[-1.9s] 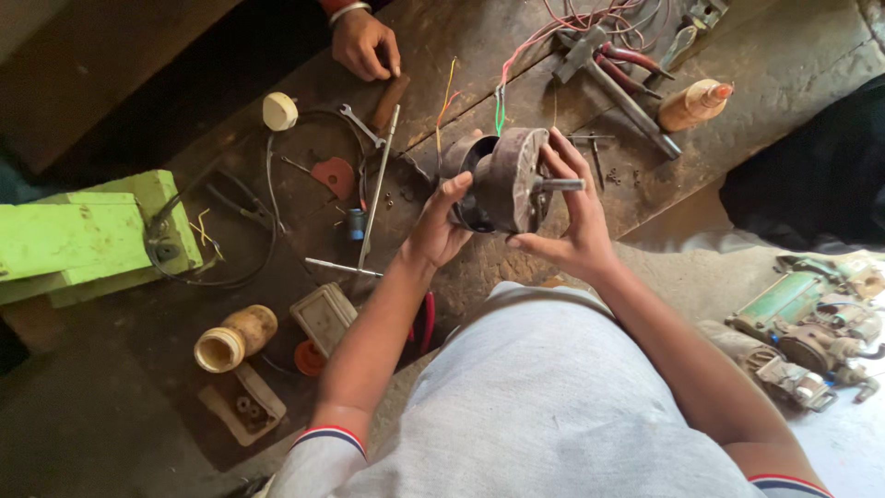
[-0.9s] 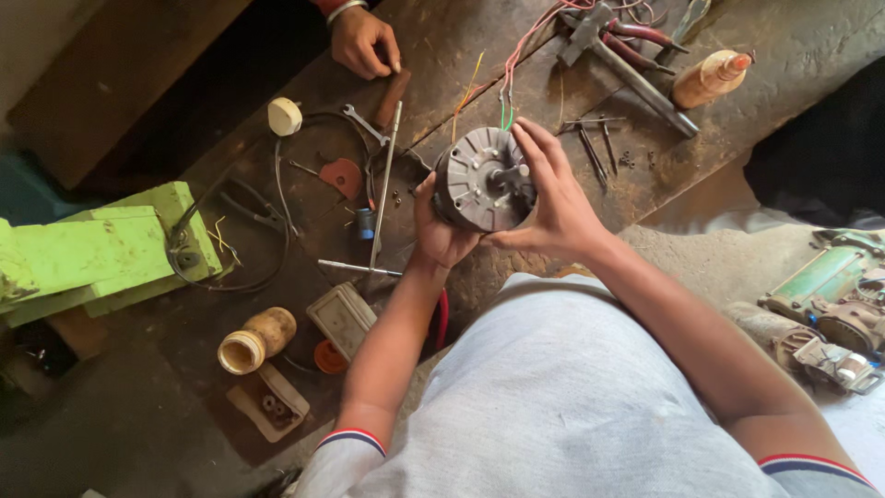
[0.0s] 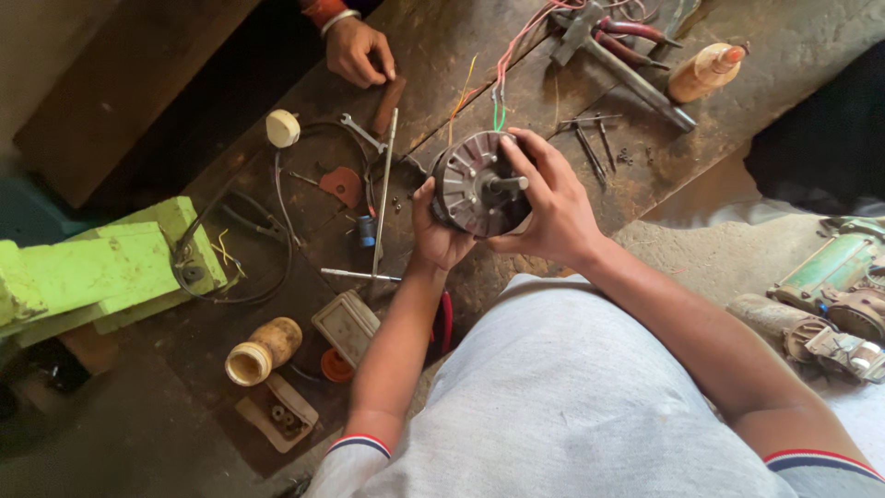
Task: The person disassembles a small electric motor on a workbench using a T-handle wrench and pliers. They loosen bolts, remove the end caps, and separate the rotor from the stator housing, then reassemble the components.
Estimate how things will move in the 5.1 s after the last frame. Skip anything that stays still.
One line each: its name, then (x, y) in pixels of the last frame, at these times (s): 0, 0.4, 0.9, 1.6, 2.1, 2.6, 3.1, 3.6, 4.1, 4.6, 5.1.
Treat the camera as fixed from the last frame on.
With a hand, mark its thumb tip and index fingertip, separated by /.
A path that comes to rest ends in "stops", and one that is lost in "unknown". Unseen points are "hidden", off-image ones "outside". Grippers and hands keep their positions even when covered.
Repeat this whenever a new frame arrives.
small grey electric motor with shaft and wires: (480, 184) (495, 172) (486, 147) (506, 125) (506, 135) (487, 150) (518, 161) (479, 168) (475, 187) (465, 167) (441, 151)
left hand: (427, 177)/(471, 161) (439, 162)/(483, 143) (439, 147)/(477, 122) (458, 120)/(491, 94) (458, 133)/(487, 102) (437, 155)/(463, 122) (481, 163)/(477, 136) (465, 186)/(445, 152) (469, 229)/(444, 182) (437, 197)/(412, 170) (413, 186)/(391, 154)
right hand: (492, 235)/(505, 138) (502, 234)/(531, 132) (708, 175)/(603, 170) (605, 233)/(609, 210) (595, 252)/(599, 219) (591, 231)/(596, 181) (531, 226)/(564, 126) (557, 192)/(549, 115) (519, 141)/(478, 149) (521, 112)/(467, 131) (638, 124)/(523, 129)

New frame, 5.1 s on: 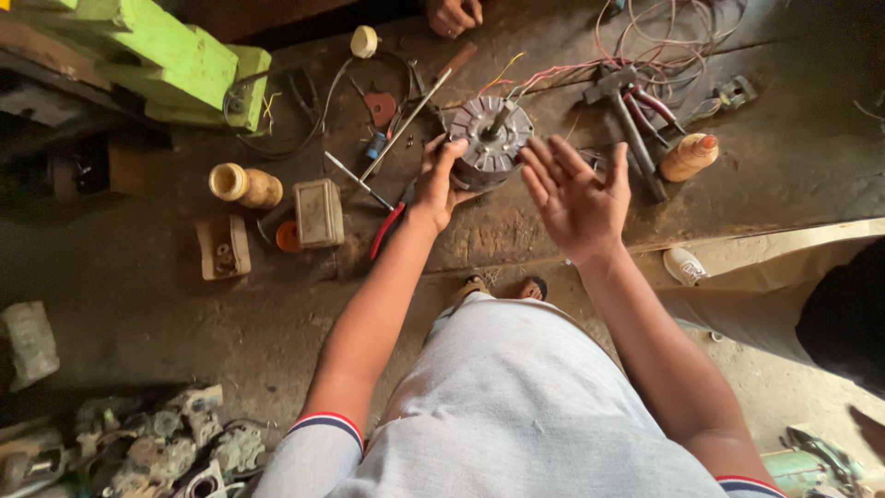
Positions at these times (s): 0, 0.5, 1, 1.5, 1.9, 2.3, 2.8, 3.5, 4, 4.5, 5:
small grey electric motor with shaft and wires: (488, 140) (505, 141) (511, 149) (523, 150) (524, 148) (524, 143) (525, 145) (528, 148) stops
left hand: (458, 145)/(452, 132) (475, 143)/(464, 130) (484, 147)/(478, 138) (495, 146)/(505, 142) (494, 144)/(505, 142) (491, 139)/(504, 140) (492, 143)/(501, 139) (496, 146)/(503, 141) stops
right hand: (626, 143)/(551, 137) (598, 211)/(578, 227) (557, 260)/(569, 264) (552, 242)/(566, 252) (554, 236)/(568, 249) (554, 231)/(566, 245) (558, 231)/(569, 243) stops

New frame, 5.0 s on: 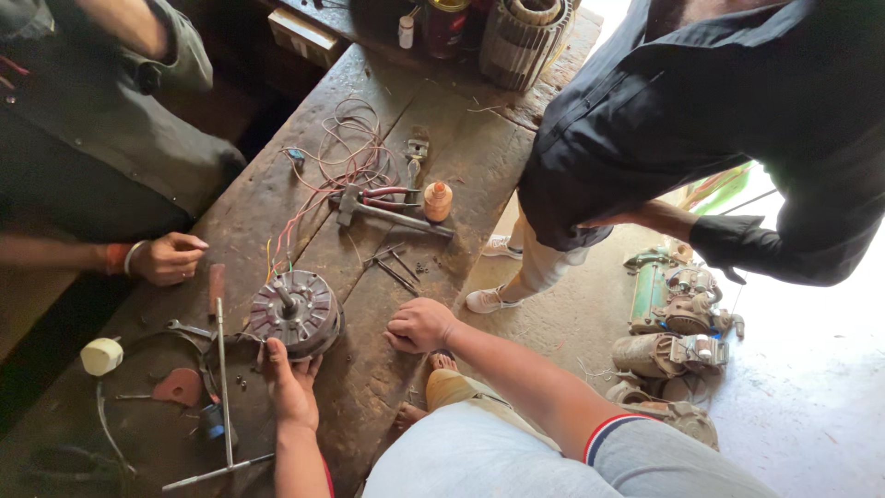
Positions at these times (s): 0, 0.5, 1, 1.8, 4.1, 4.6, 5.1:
small grey electric motor with shaft and wires: (296, 314) (295, 316) (296, 313) (289, 287) stops
left hand: (269, 347)/(269, 331) (268, 348)/(271, 331) (268, 345)/(271, 329) (255, 313)/(255, 304) unknown
right hand: (387, 335)/(402, 334) (388, 335)/(403, 334) (388, 334)/(404, 332) (386, 337)/(398, 334) (417, 358)/(411, 337) (412, 356)/(407, 340) (400, 357)/(389, 342)

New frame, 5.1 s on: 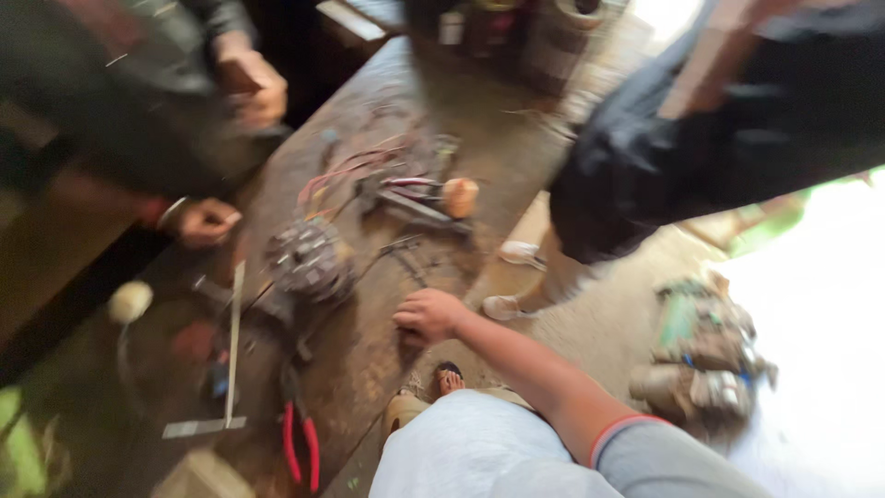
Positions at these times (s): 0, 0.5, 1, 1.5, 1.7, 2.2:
left hand: (199, 456)/(199, 459) outside stops
right hand: (408, 340)/(401, 323) (407, 324)/(403, 311) stops

